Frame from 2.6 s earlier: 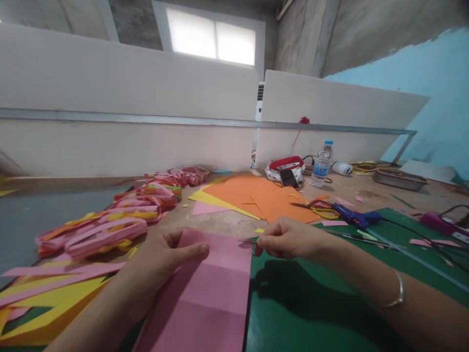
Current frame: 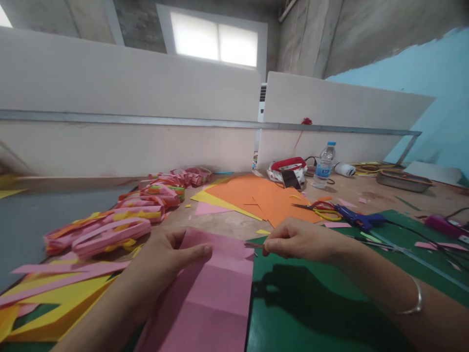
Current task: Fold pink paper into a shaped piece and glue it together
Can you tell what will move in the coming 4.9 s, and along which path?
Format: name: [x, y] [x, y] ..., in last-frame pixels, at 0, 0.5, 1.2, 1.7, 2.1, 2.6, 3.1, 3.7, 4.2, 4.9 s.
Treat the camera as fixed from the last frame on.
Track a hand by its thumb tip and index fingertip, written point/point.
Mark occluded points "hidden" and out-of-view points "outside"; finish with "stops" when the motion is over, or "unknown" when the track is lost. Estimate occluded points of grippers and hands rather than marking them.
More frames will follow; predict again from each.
pink paper sheet: [209, 293] [210, 293] [216, 294] [218, 295] [218, 296] [218, 296] [223, 298] [223, 299] [227, 299] [230, 301]
pink utility knife: [258, 245] [255, 250] [255, 247] [252, 248] [252, 246] [251, 247] [251, 250] [250, 249] [249, 252] [248, 253]
left hand: [217, 247]/[217, 243] [218, 248]/[213, 251] [222, 249]/[218, 249] [223, 250]/[219, 251] [222, 251]/[220, 249] [223, 251]/[220, 252] [228, 256]/[225, 253] [227, 256]/[225, 254] [228, 258]/[226, 256] [230, 260]/[227, 259]
right hand: [264, 250]/[281, 262] [261, 253]/[287, 257] [259, 252]/[286, 257] [254, 247]/[281, 261] [251, 248]/[276, 265] [252, 250]/[275, 270] [252, 252]/[276, 270] [252, 252]/[274, 271] [250, 252]/[273, 272] [247, 260]/[278, 265]

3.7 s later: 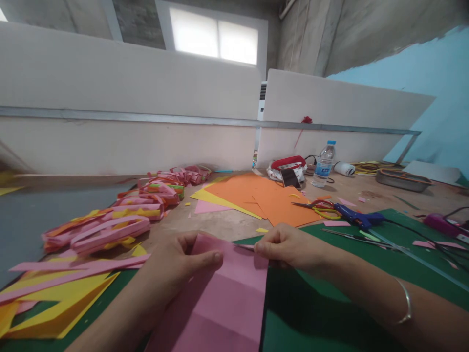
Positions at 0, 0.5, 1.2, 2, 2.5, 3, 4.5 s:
pink paper sheet: [223, 296] [226, 297] [229, 298] [231, 300] [232, 300] [236, 301] [243, 305]
left hand: [226, 254]/[224, 252] [227, 256]/[225, 254] [229, 258]/[226, 257] [232, 259]/[230, 258] [231, 244]/[228, 258] [238, 246]/[234, 261] [241, 252]/[232, 271]

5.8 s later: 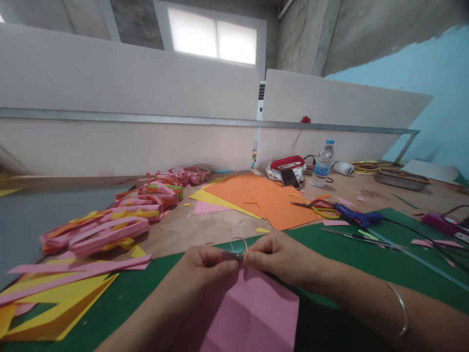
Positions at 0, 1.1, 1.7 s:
pink paper sheet: [248, 311] [250, 313] [232, 310]
pink utility knife: [239, 256] [238, 254] [289, 223]
left hand: [245, 263]/[235, 282] [246, 266]/[234, 289] [235, 244]/[231, 273]
right hand: [245, 262]/[268, 275] [245, 251]/[262, 267] [254, 258]/[257, 268]

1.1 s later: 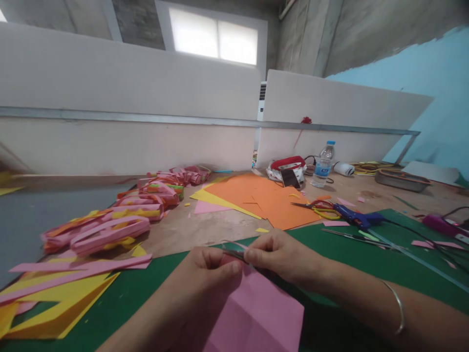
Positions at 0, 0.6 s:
pink paper sheet: [251, 313] [232, 310]
pink utility knife: [239, 254] [290, 223]
left hand: [247, 266]/[235, 289] [236, 244]/[232, 272]
right hand: [246, 251]/[263, 267] [255, 258]/[257, 268]

